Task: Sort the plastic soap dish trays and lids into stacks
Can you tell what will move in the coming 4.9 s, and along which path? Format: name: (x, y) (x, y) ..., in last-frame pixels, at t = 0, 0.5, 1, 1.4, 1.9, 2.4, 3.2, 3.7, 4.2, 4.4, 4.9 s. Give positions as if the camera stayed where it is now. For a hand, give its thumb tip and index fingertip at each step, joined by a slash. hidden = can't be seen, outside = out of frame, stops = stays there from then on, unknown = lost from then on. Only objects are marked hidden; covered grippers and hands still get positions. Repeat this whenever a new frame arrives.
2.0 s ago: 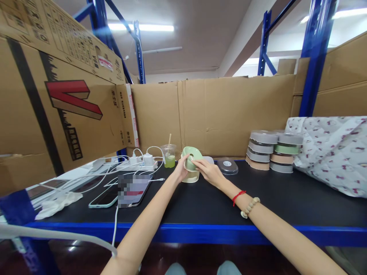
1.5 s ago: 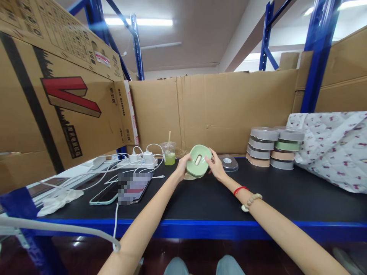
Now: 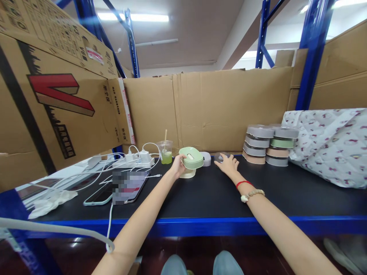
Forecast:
green soap dish body: (192, 158) (193, 160) (194, 161) (193, 159) (192, 160) (190, 160) (231, 126) (282, 122) (285, 122) stops
clear soap dish lid: (222, 158) (192, 154) (193, 156) (193, 155) (191, 154) (189, 155) (233, 120) (283, 118) (286, 117) stops
cream drain tray: (188, 173) (188, 173) (188, 173) (188, 173) (188, 173) (188, 173) (188, 173) (188, 173) (188, 168) (186, 168) (182, 165)
lavender soap dish body: (206, 159) (206, 159) (206, 159) (206, 159) (206, 159) (206, 159) (206, 159) (206, 159) (206, 159) (202, 158) (198, 154)
left hand: (187, 159)/(188, 154) (187, 151)/(195, 153) (187, 151)/(196, 153) (186, 149)/(195, 151) (188, 150)/(192, 152) (185, 152)/(189, 153) (182, 152)/(186, 151) (195, 152)/(196, 152) (184, 166)/(181, 163) (179, 170)/(176, 166) (180, 165)/(180, 161)
right hand: (214, 161)/(218, 154) (192, 160)/(193, 152) (192, 161)/(191, 153) (192, 159)/(192, 152) (191, 160)/(191, 152) (190, 171)/(189, 152) (243, 138)/(233, 122) (273, 124)/(279, 116) (214, 150)/(212, 146) (197, 166)/(198, 159) (197, 160)/(194, 153)

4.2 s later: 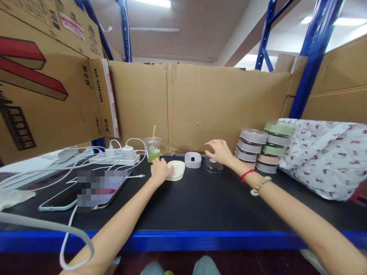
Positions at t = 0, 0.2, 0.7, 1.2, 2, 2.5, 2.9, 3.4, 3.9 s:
lavender soap dish body: (193, 160) (192, 160) (189, 156) (175, 160) (180, 168) stops
clear soap dish lid: (214, 165) (214, 165) (214, 165) (214, 165) (214, 165) (214, 164) (189, 157) (180, 163) (180, 164)
left hand: (172, 168)/(168, 165) (165, 172)/(162, 168) (167, 166)/(168, 161) (174, 160)/(173, 157) (176, 157)/(180, 159) (175, 162)/(178, 161) (174, 159)/(180, 159) (176, 157)/(179, 158) (180, 154)/(176, 154)
right hand: (205, 152)/(204, 147) (186, 168)/(188, 160) (186, 162)/(184, 154) (176, 164)/(176, 157) (183, 161)/(180, 164) (202, 168)/(209, 158) (187, 160)/(188, 154) (181, 160)/(183, 154) (181, 159)/(184, 153)

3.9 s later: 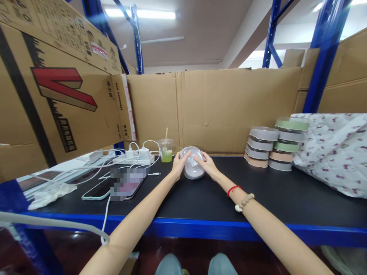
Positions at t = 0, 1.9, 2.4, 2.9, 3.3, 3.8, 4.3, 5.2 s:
lavender soap dish body: (193, 165) (194, 168) (196, 168) (192, 164) (190, 154) (259, 124) (261, 126) (233, 124)
clear soap dish lid: (192, 160) (194, 163) (195, 163) (192, 160) (193, 148) (259, 119) (261, 120) (233, 118)
right hand: (192, 157)/(194, 152) (190, 168)/(191, 155) (190, 165)/(192, 155) (188, 173)/(190, 153) (200, 159)/(187, 149) (265, 128)/(251, 119) (254, 124)/(261, 113) (230, 130)/(236, 121)

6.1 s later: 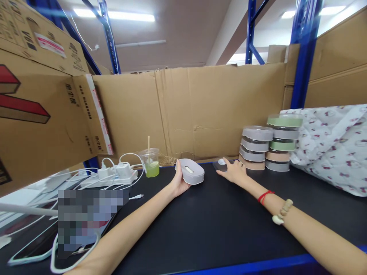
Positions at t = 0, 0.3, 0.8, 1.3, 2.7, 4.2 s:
cream drain tray: hidden hidden (185, 175) (178, 178) (167, 182) (167, 182)
lavender soap dish body: (192, 172) (193, 175) (195, 164) (203, 173) (199, 176) (199, 176)
clear soap dish lid: (222, 164) (225, 172) stops
lavender soap dish body: (257, 134) (257, 134) (257, 134) (257, 134) (251, 137) (180, 165)
clear soap dish lid: (259, 128) (259, 128) (259, 128) (259, 128) (251, 131) (214, 153)
left hand: (178, 160)/(193, 164) (180, 165)/(196, 165) (180, 162)/(194, 162) (177, 174)/(176, 167) (185, 173)/(186, 169) (178, 164)/(184, 164)
right hand: (216, 170)/(224, 159) (196, 173)/(200, 161) (197, 165)/(193, 163) (197, 176)/(202, 167) (243, 134)/(249, 123) (206, 160)/(214, 149)

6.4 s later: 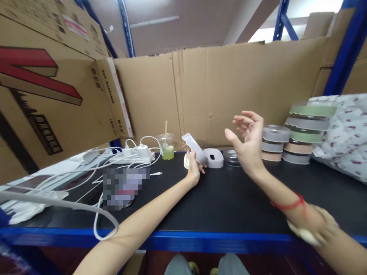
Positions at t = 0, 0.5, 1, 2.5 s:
lavender soap dish body: hidden hidden (195, 141) (211, 152)

